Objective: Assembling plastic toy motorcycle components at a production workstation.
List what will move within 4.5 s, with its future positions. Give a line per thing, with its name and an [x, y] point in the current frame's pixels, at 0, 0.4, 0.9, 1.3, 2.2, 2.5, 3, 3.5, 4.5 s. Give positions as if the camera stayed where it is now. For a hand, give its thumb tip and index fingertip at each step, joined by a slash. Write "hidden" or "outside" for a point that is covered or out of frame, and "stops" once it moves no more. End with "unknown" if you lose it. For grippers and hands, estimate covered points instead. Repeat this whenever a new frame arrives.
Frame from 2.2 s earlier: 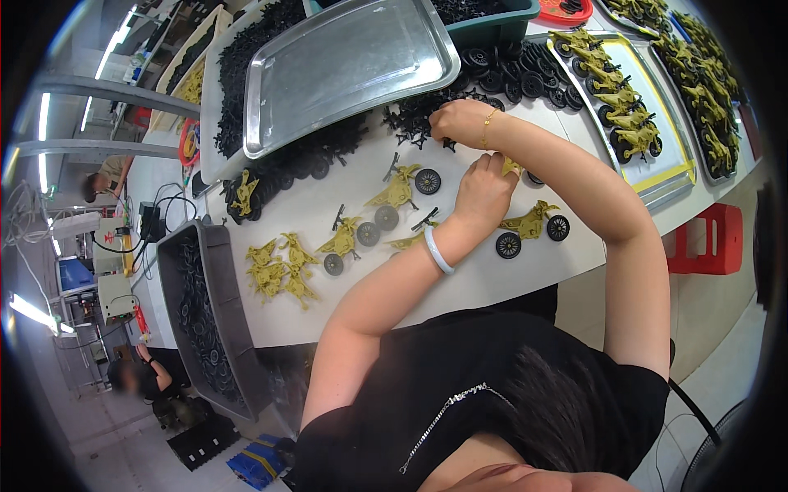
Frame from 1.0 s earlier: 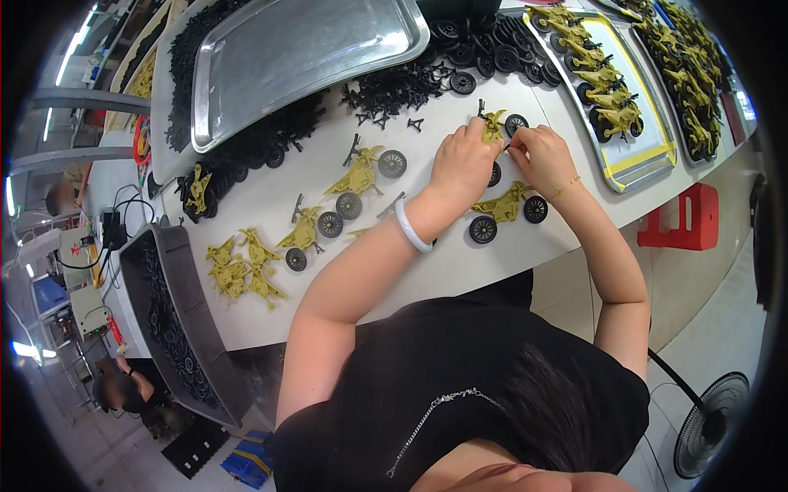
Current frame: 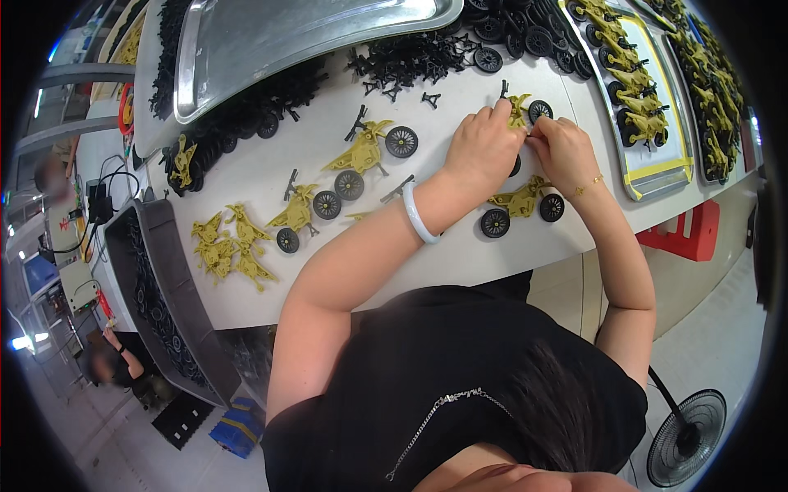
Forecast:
left hand: [513, 143]/[520, 135] [512, 142]/[509, 144] [508, 145]/[512, 141] [495, 210]/[506, 190] [507, 233]/[517, 212] [507, 231]/[517, 211] [507, 228]/[516, 211] [510, 236]/[516, 212] [508, 240]/[522, 207]
right hand: [532, 139]/[539, 138] [537, 138]/[534, 134] [486, 109]/[489, 94] [333, 81]/[325, 76] [551, 184]/[544, 175] [556, 184]/[550, 177] [551, 184]/[546, 176] [549, 162]/[544, 149] [547, 220]/[552, 221]

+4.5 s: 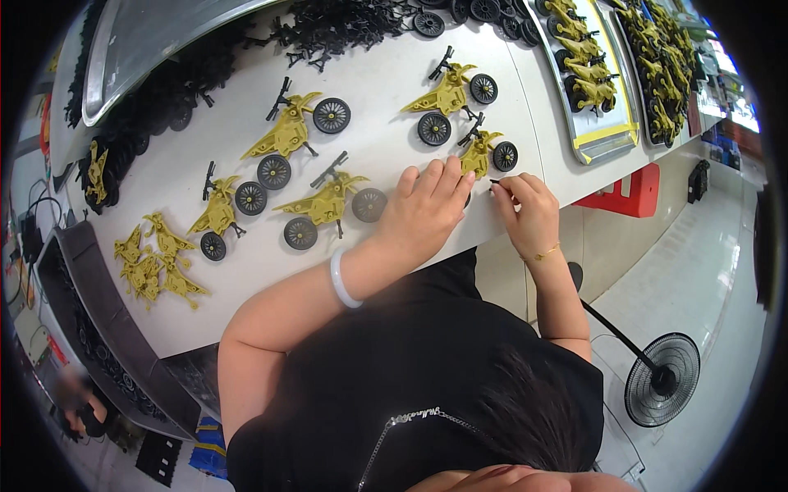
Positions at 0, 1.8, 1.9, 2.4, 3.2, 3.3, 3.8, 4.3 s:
yellow motorcycle body half: [166, 241] [166, 241] [166, 241] [167, 220] [254, 264] [256, 264] [320, 235] [335, 216]
left hand: [455, 214]/[469, 178] [438, 214]/[451, 174] [316, 216]/[304, 179] [180, 225]/[160, 223] [280, 280]/[248, 254] [278, 283]/[246, 258] [321, 265]/[296, 229] [342, 234]/[321, 202]
right hand: [497, 189]/[501, 190] [508, 88]/[515, 86] [507, 90]/[512, 88] [517, 111]/[515, 109] [358, 239]/[347, 216] [350, 238]/[344, 228] [367, 234]/[372, 224] [368, 230]/[381, 232]

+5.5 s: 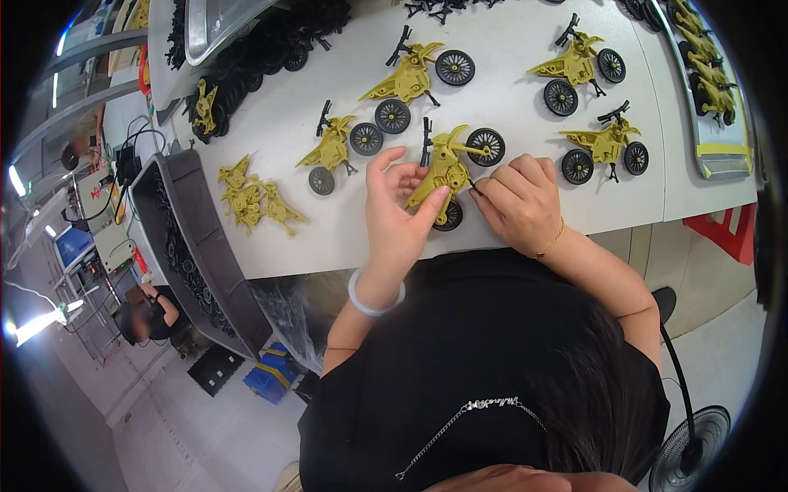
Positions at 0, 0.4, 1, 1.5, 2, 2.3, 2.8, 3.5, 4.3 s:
yellow toy motorcycle: [446, 170] [448, 183] [446, 185] [451, 186] [471, 196] [485, 190] [702, 130] [716, 140] [717, 136]
yellow motorcycle body half: [446, 170] [447, 183] [446, 185] [451, 186] [469, 199] [483, 195] [700, 129] [716, 140] [717, 136]
left hand: [442, 190]/[404, 146] [448, 202]/[435, 150] [460, 195]/[446, 162] [463, 198]/[455, 166] [481, 219]/[457, 166] [461, 210]/[457, 177] [450, 209]/[447, 166] [428, 185]/[426, 165] [301, 211]/[275, 199]
right hand: [481, 194]/[489, 195] [485, 202]/[484, 192] [486, 213]/[483, 199] [486, 215]/[483, 199] [478, 205]/[480, 168] [520, 199]/[521, 161] [714, 139]/[706, 122] [735, 134]/[736, 124] [479, 182]/[454, 153]

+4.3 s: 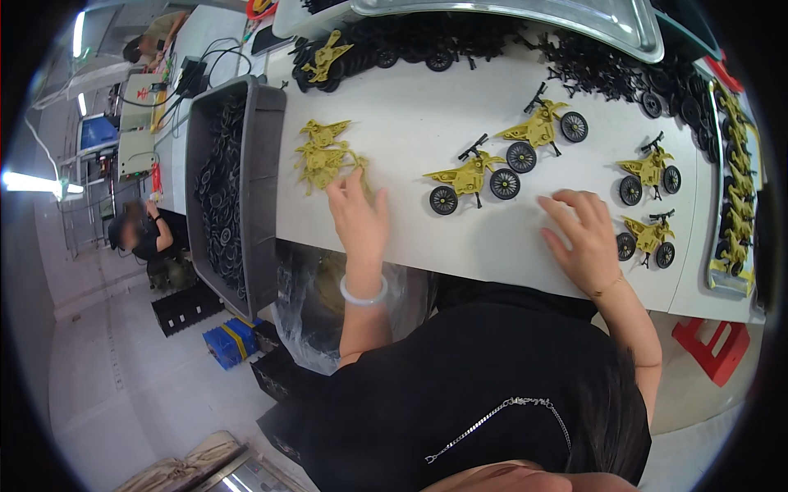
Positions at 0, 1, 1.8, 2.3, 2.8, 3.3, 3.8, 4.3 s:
yellow toy motorcycle: [468, 177] [468, 177] [537, 212] [538, 211] [538, 211] [541, 211] [531, 217] [529, 222]
yellow motorcycle body half: [356, 175] [384, 180] [524, 219] [532, 213] [533, 213] [536, 213] [528, 217] [528, 222]
left hand: [375, 194]/[357, 172] [390, 197]/[372, 173] [504, 237]/[506, 207] [508, 235]/[514, 220] [513, 234]/[519, 218] [516, 237]/[524, 227] [519, 244]/[512, 175] [527, 246]/[504, 164]
right hand: [551, 233]/[546, 202] [566, 253]/[578, 233] [529, 251]/[541, 255] [529, 250]/[539, 252] [532, 249]/[540, 248] [535, 248]/[546, 255] [538, 249]/[546, 252] [541, 258]/[548, 249]

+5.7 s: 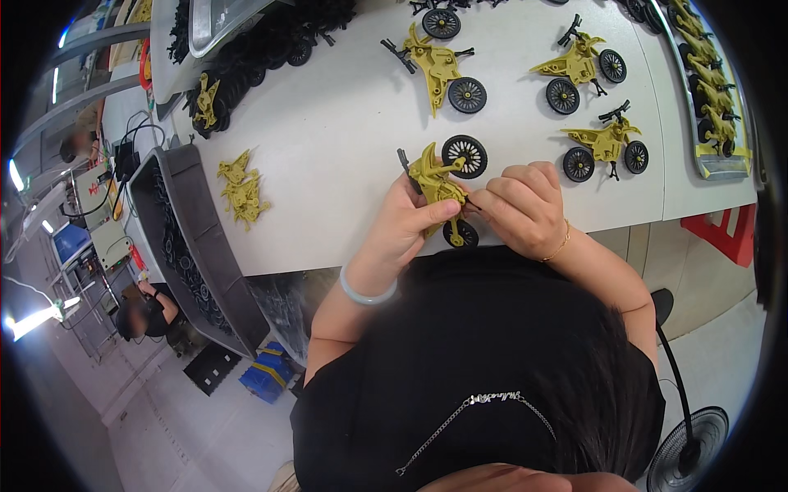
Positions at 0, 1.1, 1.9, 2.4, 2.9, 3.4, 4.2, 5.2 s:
yellow toy motorcycle: [438, 184] [473, 203] [443, 196] [440, 234] [437, 215] [459, 208] [727, 159] [723, 153]
yellow motorcycle body half: [438, 184] [471, 209] [435, 206] [440, 234] [437, 218] [456, 212] [727, 159] [723, 153]
left hand: [455, 199]/[453, 170] [454, 228]/[449, 194] [454, 224]/[447, 180] [439, 247]/[419, 225] [417, 236]/[406, 199] [456, 236]/[441, 197] [469, 212]/[466, 159] [334, 162]/[321, 147]
right hand: [483, 209]/[477, 193] [492, 211]/[499, 182] [459, 225]/[471, 187] [473, 239]/[471, 222] [461, 234]/[468, 209] [475, 231]/[478, 182] [748, 174]/[746, 160] [519, 69]/[485, 47]

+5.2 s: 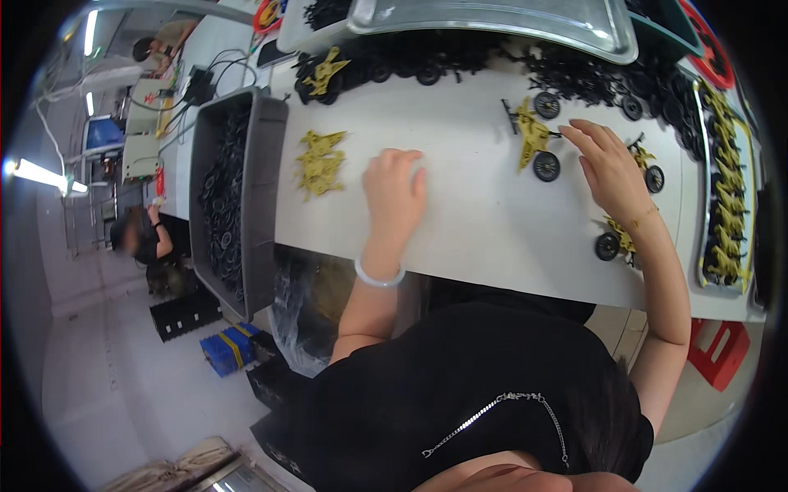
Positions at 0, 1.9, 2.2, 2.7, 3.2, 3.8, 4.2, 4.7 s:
yellow toy motorcycle: [532, 134] [501, 198] [507, 195] [502, 199] [497, 201] [497, 202] [491, 220] [491, 220]
yellow motorcycle body half: [321, 143] [454, 170] [503, 198] [501, 199] [498, 201] [498, 202] [491, 220] [492, 220]
left hand: [418, 176]/[414, 159] [443, 198]/[441, 167] [488, 220]/[493, 190] [490, 223]/[490, 197] [488, 225]/[484, 202] [487, 220]/[478, 192] [489, 241]/[496, 202] [497, 234]/[497, 213]
right hand: [587, 160]/[570, 135] [517, 232]/[524, 227] [518, 233]/[523, 232] [516, 233]/[522, 233] [516, 233]/[525, 239] [519, 232]/[522, 230] [523, 252]/[522, 240] [520, 257]/[517, 238]

